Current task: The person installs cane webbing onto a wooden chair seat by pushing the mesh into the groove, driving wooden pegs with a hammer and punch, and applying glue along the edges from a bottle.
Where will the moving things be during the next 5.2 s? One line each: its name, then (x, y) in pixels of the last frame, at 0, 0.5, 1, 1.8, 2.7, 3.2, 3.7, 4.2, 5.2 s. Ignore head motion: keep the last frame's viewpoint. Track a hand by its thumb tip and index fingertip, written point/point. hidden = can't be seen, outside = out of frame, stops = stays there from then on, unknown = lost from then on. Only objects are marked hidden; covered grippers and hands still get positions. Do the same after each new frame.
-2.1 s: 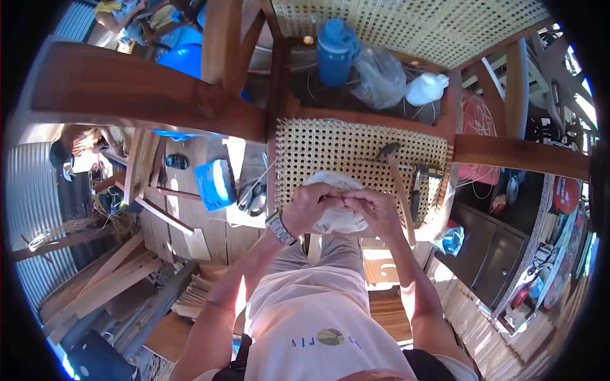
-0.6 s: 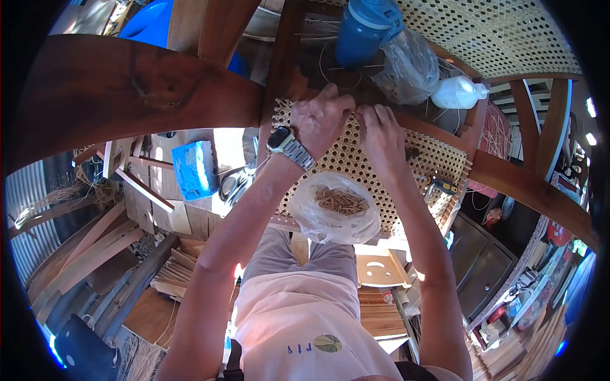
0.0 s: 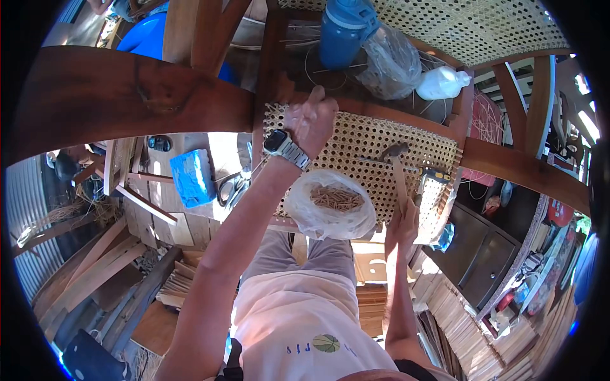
hammer with wooden handle: (400, 183) (375, 153) (377, 154) (390, 158) (396, 159) (390, 147) (374, 140) (403, 180) (400, 186)
left hand: (328, 113)/(327, 116) (324, 114)/(327, 115) (327, 114)/(327, 115) (339, 105)/(336, 99) (338, 112)/(343, 106) (343, 112)/(346, 105) (341, 117)/(345, 111) (328, 120)/(331, 113) (283, 177)/(291, 169)
right hand: (400, 205)/(409, 193) (377, 180)/(385, 156) (376, 180)/(383, 157) (388, 186)/(400, 164) (391, 193)/(404, 173) (390, 187)/(403, 161) (386, 185)/(390, 155) (397, 207)/(410, 191) (331, 202)/(331, 194)

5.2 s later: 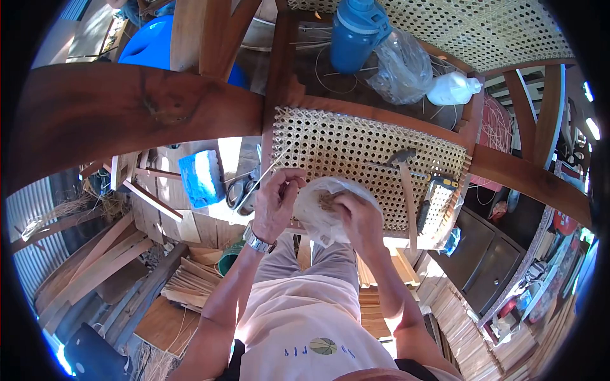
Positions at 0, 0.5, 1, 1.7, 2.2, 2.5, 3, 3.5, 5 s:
hammer with wooden handle: (408, 192) (408, 192) (408, 192) (408, 192) (408, 192) (408, 192) (408, 192) (408, 192) (374, 152)
left hand: (292, 182)/(300, 173) (320, 206)/(322, 199) (341, 223)/(348, 211) (341, 227)/(346, 209) (341, 199)/(340, 194) (342, 165)/(341, 160) (338, 117)/(335, 115) (336, 115)/(336, 111) (329, 115)/(329, 118)
right hand: (339, 207)/(339, 199) (357, 209)/(354, 204) (353, 227)/(354, 217) (350, 223)/(365, 217) (353, 199)/(352, 191) (355, 166)/(352, 161) (359, 117)/(357, 110) (354, 118)/(352, 110) (378, 178)/(382, 154)

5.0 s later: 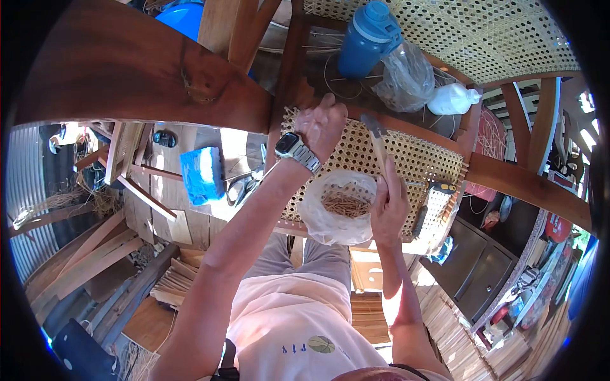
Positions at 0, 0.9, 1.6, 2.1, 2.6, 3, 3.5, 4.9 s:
hammer with wooden handle: (380, 154) (374, 149) (410, 176) (405, 165) (399, 148) (395, 148) (389, 138) (386, 144)
left hand: (337, 117)/(337, 120) (328, 115)/(323, 95) (351, 115)/(350, 111) (350, 114)/(350, 112) (352, 118)/(350, 114) (352, 118)/(351, 114) (352, 120)/(349, 117) (323, 110)/(315, 110)
right hand: (382, 180)/(387, 157) (378, 181)/(382, 155) (400, 201)/(410, 183) (396, 191)/(405, 171) (394, 180)/(404, 154) (393, 179)/(402, 155) (390, 174)/(395, 145) (382, 182)/(388, 159)

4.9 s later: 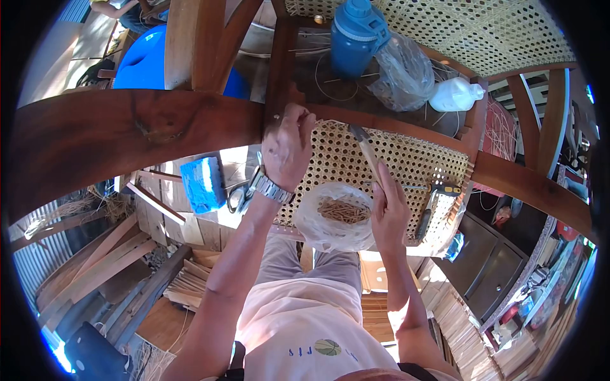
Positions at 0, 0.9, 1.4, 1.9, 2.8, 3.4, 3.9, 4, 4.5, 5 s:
hammer with wooden handle: (370, 157) (398, 197) (398, 212) stops
left hand: (311, 118)/(303, 118) (246, 229)/(255, 223) (317, 185)/(313, 176) (273, 216)/(274, 211) (309, 223)/(305, 195) (333, 229)/(335, 216) (323, 226)/(325, 215) (325, 227)/(328, 215) (333, 229)/(334, 217) (323, 230)/(324, 218)
right hand: (378, 189)/(384, 165) (395, 235)/(401, 225) (373, 230)/(373, 225) (376, 201)/(378, 196) (325, 242)/(325, 233) (408, 143)/(411, 141) (466, 162)/(465, 162) (464, 162)/(464, 162) (456, 162)/(457, 163) (453, 160)/(452, 161)

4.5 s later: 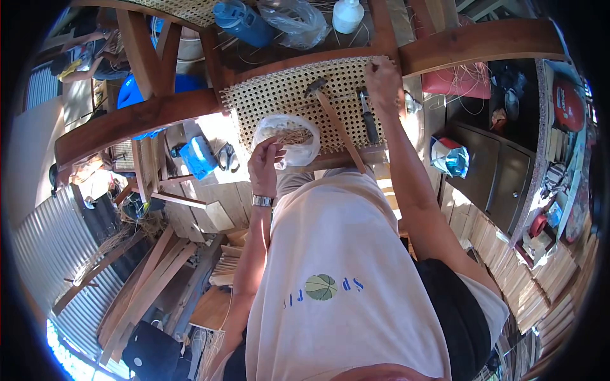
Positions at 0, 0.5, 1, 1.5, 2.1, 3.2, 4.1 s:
left hand: (272, 145)/(275, 138) (269, 150)/(271, 143) (267, 149)/(269, 142) (290, 134)/(292, 127) (257, 139)/(259, 126) (245, 91)/(246, 94) (253, 86)/(250, 87)
right hand: (369, 63)/(371, 64) (364, 63)/(364, 64) (370, 62)/(372, 62) (315, 109)/(315, 109) (305, 118)/(304, 118) (248, 83)/(251, 78) (250, 81)/(246, 80)

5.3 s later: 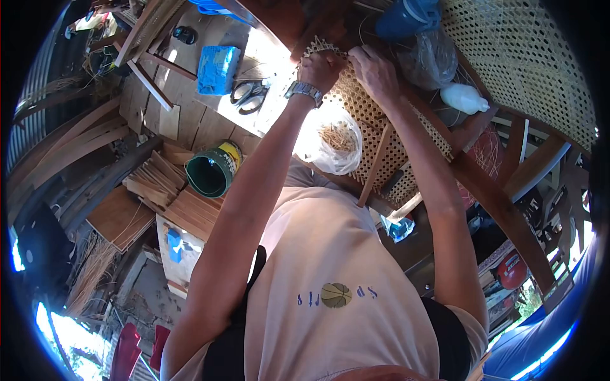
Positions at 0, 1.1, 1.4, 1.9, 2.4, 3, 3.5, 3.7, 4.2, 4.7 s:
left hand: (344, 62)/(337, 62) (346, 64)/(340, 63) (347, 63)/(340, 62) (345, 63)/(337, 62) (339, 63)/(331, 66) (324, 65)/(328, 60) (324, 79)/(341, 57) (323, 77)/(341, 56) (333, 61)/(338, 48) (342, 49)/(339, 49)
right hand: (353, 59)/(355, 58) (353, 61)/(355, 56) (354, 60)/(354, 57) (378, 71)/(380, 68) (392, 111)/(392, 109) (384, 53)/(387, 46) (351, 58)/(349, 54) (351, 56)/(350, 54) (381, 36)/(387, 35) (384, 55)/(388, 52)

